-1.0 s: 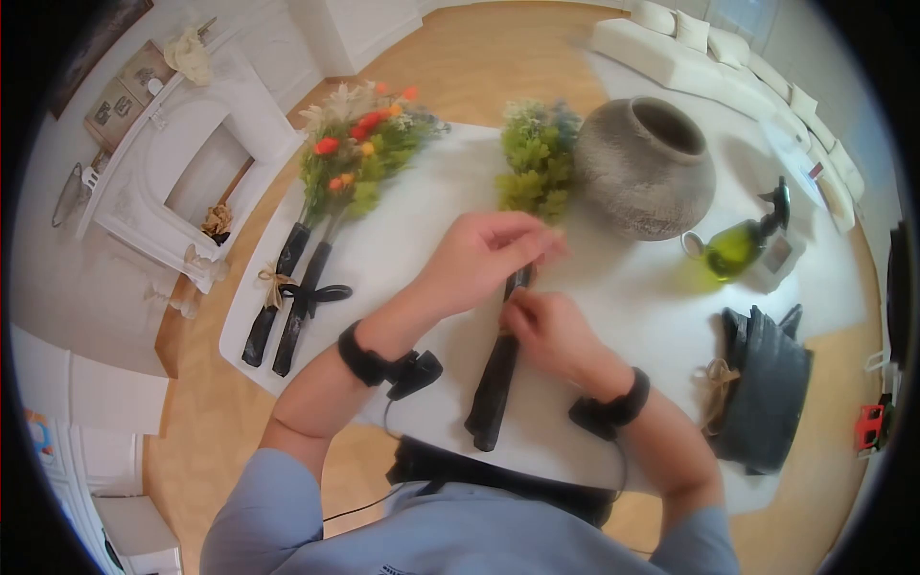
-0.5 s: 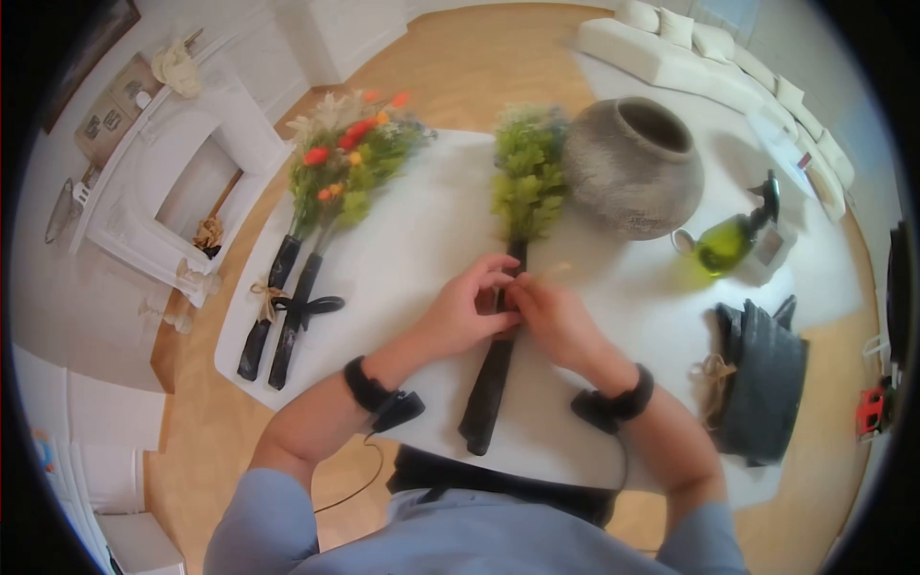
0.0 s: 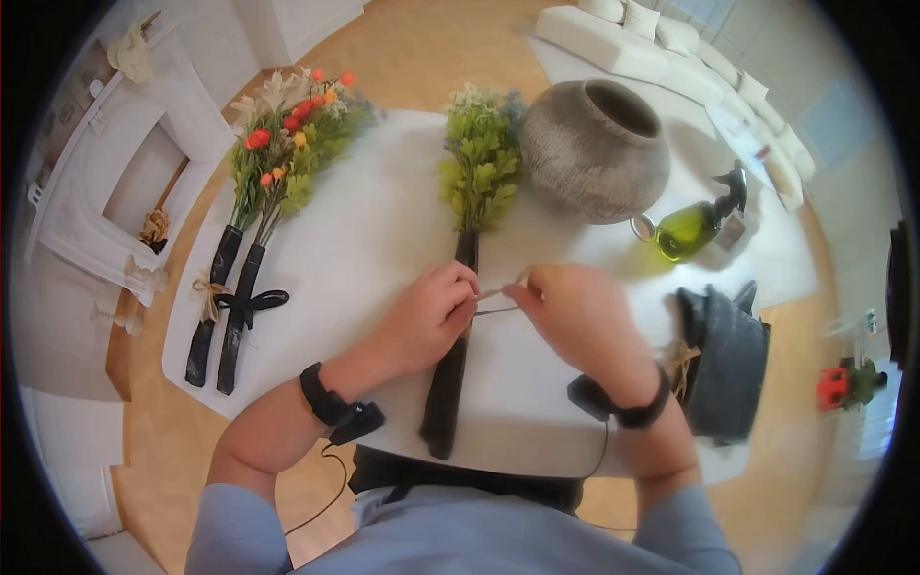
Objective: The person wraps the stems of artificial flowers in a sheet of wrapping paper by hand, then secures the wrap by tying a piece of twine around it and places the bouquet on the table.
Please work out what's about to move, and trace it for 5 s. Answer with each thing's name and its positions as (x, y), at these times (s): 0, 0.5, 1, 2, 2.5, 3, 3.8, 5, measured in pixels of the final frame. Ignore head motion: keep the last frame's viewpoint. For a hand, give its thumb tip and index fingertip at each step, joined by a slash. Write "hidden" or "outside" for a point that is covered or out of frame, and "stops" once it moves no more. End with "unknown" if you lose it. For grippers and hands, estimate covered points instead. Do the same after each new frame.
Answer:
green bouquet wrapped in black paper: (466, 253) (463, 256) (459, 256) (461, 262) (461, 262) (460, 261) (454, 273) (459, 272)
piece of tan twine: (492, 292) (505, 256) (458, 313) (460, 315) (455, 310) (452, 305) (452, 315) (455, 317)
left hand: (469, 305)/(464, 309) (466, 296)/(466, 305) (460, 292)/(461, 309) (459, 303)/(437, 308) (413, 282)/(391, 296) (412, 283)/(408, 288) (449, 335)/(440, 321) (421, 324)/(410, 319)
right hand: (519, 292)/(539, 300) (500, 273)/(486, 259) (475, 310)/(477, 297) (475, 293)/(474, 308) (499, 299)/(487, 298) (502, 306)/(491, 308) (466, 312)/(448, 310) (497, 303)/(494, 299)

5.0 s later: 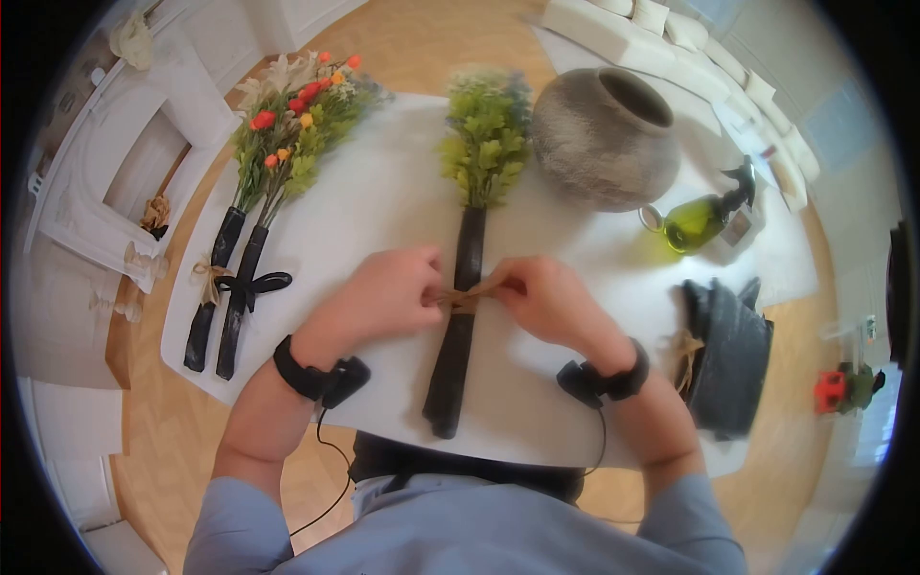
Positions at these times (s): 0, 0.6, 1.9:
green bouquet wrapped in black paper: (469, 254) (475, 256) (322, 221)
piece of tan twine: (463, 300) (469, 306) (304, 279)
left hand: (429, 307)/(417, 302) (426, 299)/(420, 295) (320, 228)/(306, 213)
right hand: (506, 287)/(503, 283) (501, 296)/(508, 301) (520, 250)/(513, 255)

